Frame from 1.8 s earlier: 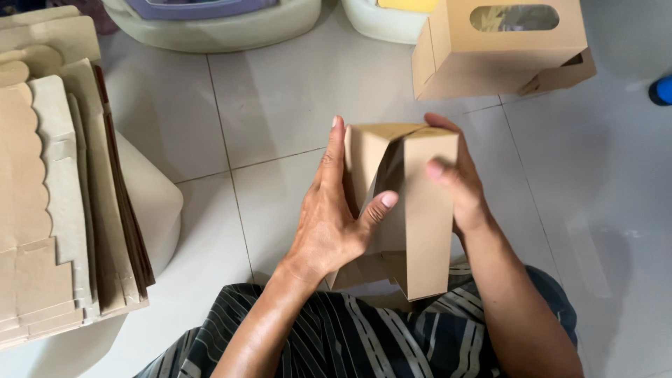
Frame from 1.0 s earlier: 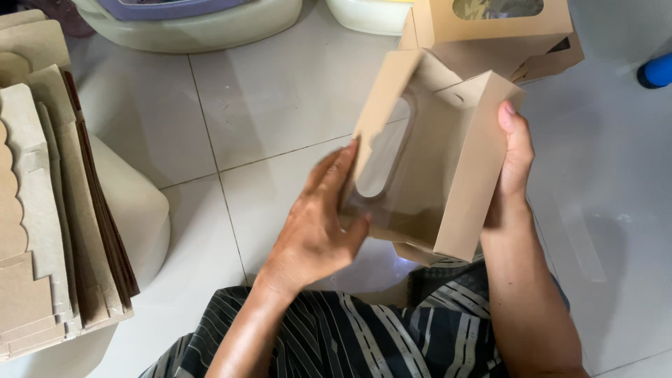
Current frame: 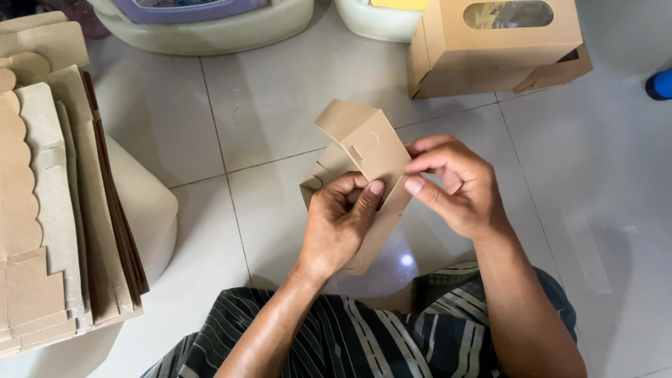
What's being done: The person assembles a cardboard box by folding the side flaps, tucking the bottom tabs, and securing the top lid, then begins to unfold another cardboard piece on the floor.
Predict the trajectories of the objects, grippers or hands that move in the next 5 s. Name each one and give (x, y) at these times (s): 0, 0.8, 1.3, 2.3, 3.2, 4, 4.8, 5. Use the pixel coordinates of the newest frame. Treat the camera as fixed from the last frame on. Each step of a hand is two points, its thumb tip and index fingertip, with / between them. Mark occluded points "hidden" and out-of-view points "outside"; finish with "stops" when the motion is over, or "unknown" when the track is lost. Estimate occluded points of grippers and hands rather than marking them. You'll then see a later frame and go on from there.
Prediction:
brown cardboard box with oval window: (362, 178) (357, 177) (347, 194) (347, 199) (350, 200) (356, 197) stops
left hand: (379, 186)/(386, 194) (404, 223)/(408, 189) (390, 230)/(405, 193) (388, 225)/(393, 209) (364, 196)/(370, 201) (380, 215)/(385, 197) (375, 202)/(372, 171) (379, 197)/(375, 172)
right hand: (412, 182)/(415, 161) (400, 192)/(425, 179) (418, 172)/(431, 162) (419, 174)/(428, 161) (402, 181)/(394, 176) (375, 201)/(392, 174) (401, 179)/(399, 183) (398, 186)/(397, 188)

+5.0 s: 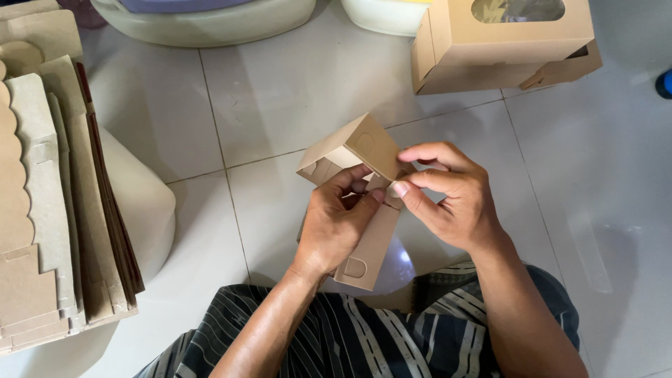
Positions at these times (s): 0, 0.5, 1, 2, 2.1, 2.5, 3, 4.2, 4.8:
brown cardboard box with oval window: (357, 191) (364, 200) (363, 200) (359, 194) (356, 192) (363, 192) (362, 209) (364, 197) (361, 202)
left hand: (381, 196)/(377, 169) (384, 187)/(381, 173) (387, 188)/(384, 177) (384, 184)/(377, 176) (390, 187)/(378, 174) (384, 185)/(374, 167) (399, 189)/(389, 185) (394, 205)/(395, 178) (379, 195)/(379, 171)
right hand: (400, 185)/(400, 187) (403, 190)/(401, 197) (396, 195)/(394, 201) (391, 191)/(392, 187) (389, 192)/(391, 185) (393, 188)/(403, 143) (411, 171)/(421, 138) (396, 191)/(409, 156) (394, 197)/(401, 154)

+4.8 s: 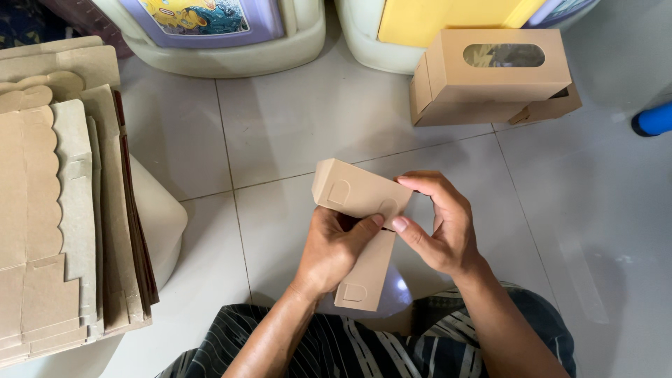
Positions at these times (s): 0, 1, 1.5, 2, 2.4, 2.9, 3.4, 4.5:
brown cardboard box with oval window: (364, 223) (361, 177) (376, 209) (380, 208) (381, 226) (360, 205) (351, 168) (335, 189)
left hand: (382, 217)/(382, 194) (358, 195)/(361, 179) (301, 184)/(281, 150) (361, 202)/(328, 140) (353, 219)/(335, 152) (301, 186)/(300, 143) (262, 173)/(269, 134) (225, 146)/(273, 136)
right hand: (396, 219)/(402, 179) (353, 238)/(427, 184) (446, 176)/(463, 141) (421, 190)/(449, 148) (420, 207)/(433, 153) (522, 172)/(457, 135) (407, 198)/(413, 150) (401, 250)/(408, 165)

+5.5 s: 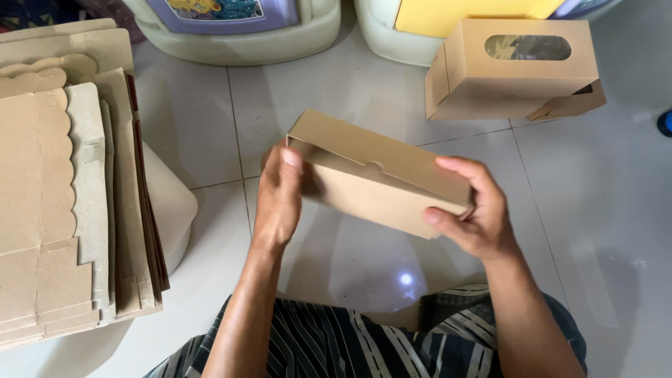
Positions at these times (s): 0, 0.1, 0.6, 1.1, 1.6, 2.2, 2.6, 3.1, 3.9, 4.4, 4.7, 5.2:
brown cardboard box with oval window: (378, 175) (384, 188) (412, 195) (418, 167) (358, 177) (451, 153) outside outside outside (611, 73) stops
left hand: (292, 145)/(291, 128) (326, 173)/(297, 112) (331, 178)/(337, 156) (309, 148)/(297, 123) (310, 164)/(374, 172) (348, 169)/(373, 159) (379, 182)/(391, 167) (501, 156)/(454, 93) (476, 83)/(470, 32) (450, 128)/(436, 99) (440, 220)/(440, 201) (249, 344)/(282, 313)
right hand: (424, 216)/(442, 161) (447, 210)/(454, 157) (478, 174)/(466, 152) (469, 186)/(471, 179) (355, 297)/(365, 267) (423, 187)/(413, 167) (565, 116)/(538, 121) (567, 58)/(521, 87) (592, 75)/(605, 53) (618, 91)/(639, 74) (671, 99)/(668, 87) (288, 202)/(283, 183)

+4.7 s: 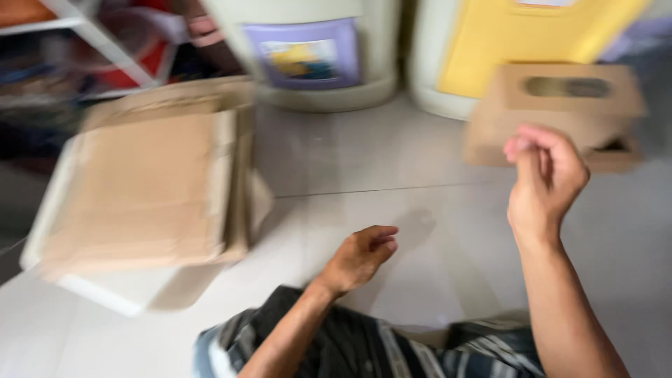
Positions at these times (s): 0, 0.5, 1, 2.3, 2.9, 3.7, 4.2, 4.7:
flat scalloped cardboard box blank: (142, 189) (142, 189) (142, 189) (123, 204) (375, 187) (377, 204) (354, 228) (360, 233)
left hand: (393, 244)/(396, 231) (222, 290)/(246, 273) (111, 291)/(114, 278) (138, 279)/(68, 268) (318, 272)/(318, 220) (340, 237)/(331, 236) (315, 236)/(315, 242) (317, 251)/(299, 224)
right hand: (523, 142)/(520, 135) (259, 213)/(255, 200) (174, 265)/(154, 251) (153, 279)/(150, 274) (428, 190)/(433, 185) (408, 207)/(423, 222) (381, 228)/(388, 232) (373, 238)/(391, 231)

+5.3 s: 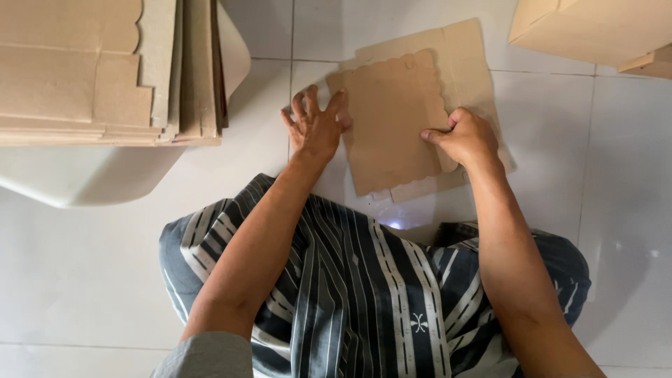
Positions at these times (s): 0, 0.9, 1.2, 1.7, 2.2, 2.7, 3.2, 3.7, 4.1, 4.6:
flat scalloped cardboard box blank: (404, 121) (407, 113) (423, 115) (435, 135) (451, 132) (452, 133) (452, 131) (456, 129) (445, 135) (447, 139)
left hand: (348, 130)/(341, 95) (383, 86)/(353, 74) (402, 81)/(365, 62) (367, 92)/(369, 105) (343, 104)/(342, 79) (340, 144)/(344, 81) (338, 100)/(336, 61) (358, 77)/(321, 44) (317, 131)/(308, 83) (380, 149)/(363, 99)
right hand: (426, 136)/(450, 130) (420, 123)/(424, 121) (376, 137)/(379, 139) (370, 138)/(374, 137) (390, 141)/(402, 102) (388, 142)/(396, 103) (388, 143)/(394, 103) (387, 141)/(395, 102) (394, 151)/(398, 111) (396, 104)/(395, 69)

